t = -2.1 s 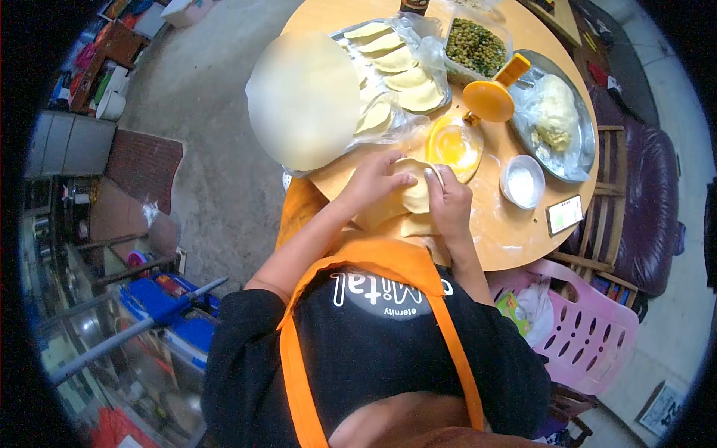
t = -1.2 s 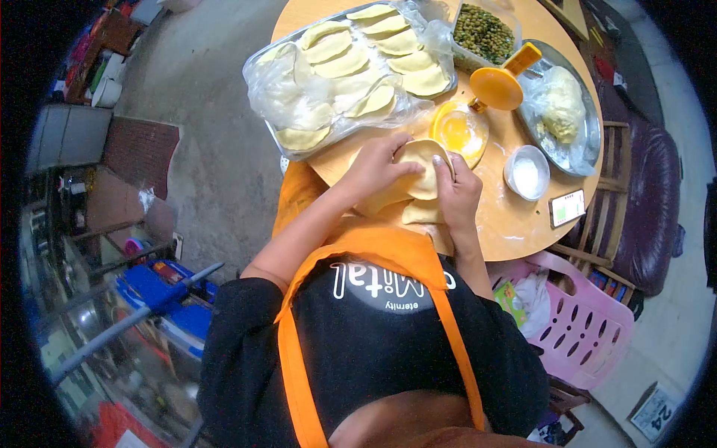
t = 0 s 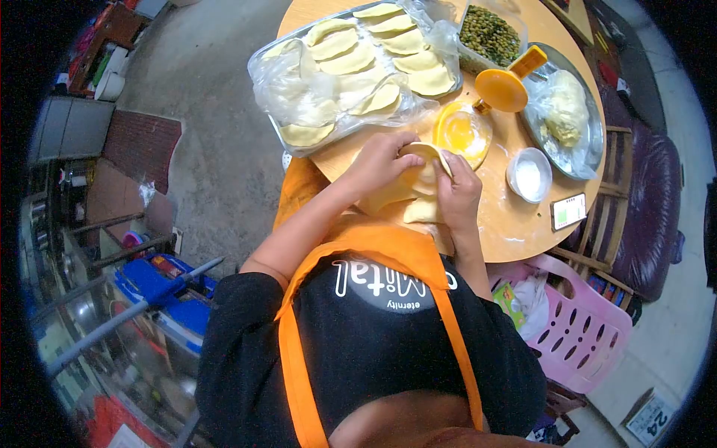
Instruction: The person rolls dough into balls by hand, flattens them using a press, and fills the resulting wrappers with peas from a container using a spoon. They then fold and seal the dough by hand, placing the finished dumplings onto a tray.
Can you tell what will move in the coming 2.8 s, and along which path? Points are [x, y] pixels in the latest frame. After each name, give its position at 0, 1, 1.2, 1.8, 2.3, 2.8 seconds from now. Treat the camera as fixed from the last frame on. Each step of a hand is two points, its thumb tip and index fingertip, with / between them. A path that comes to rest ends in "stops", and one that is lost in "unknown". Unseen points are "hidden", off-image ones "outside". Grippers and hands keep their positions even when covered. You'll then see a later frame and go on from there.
left hand: [416, 157]/[414, 150] [389, 129]/[433, 145] [397, 132]/[430, 143] [398, 143]/[427, 150] stops
right hand: [440, 167]/[437, 153] [444, 161]/[443, 149] [452, 162]/[452, 151] [556, 230]/[569, 223] [544, 218]/[562, 218] [543, 217]/[560, 218]

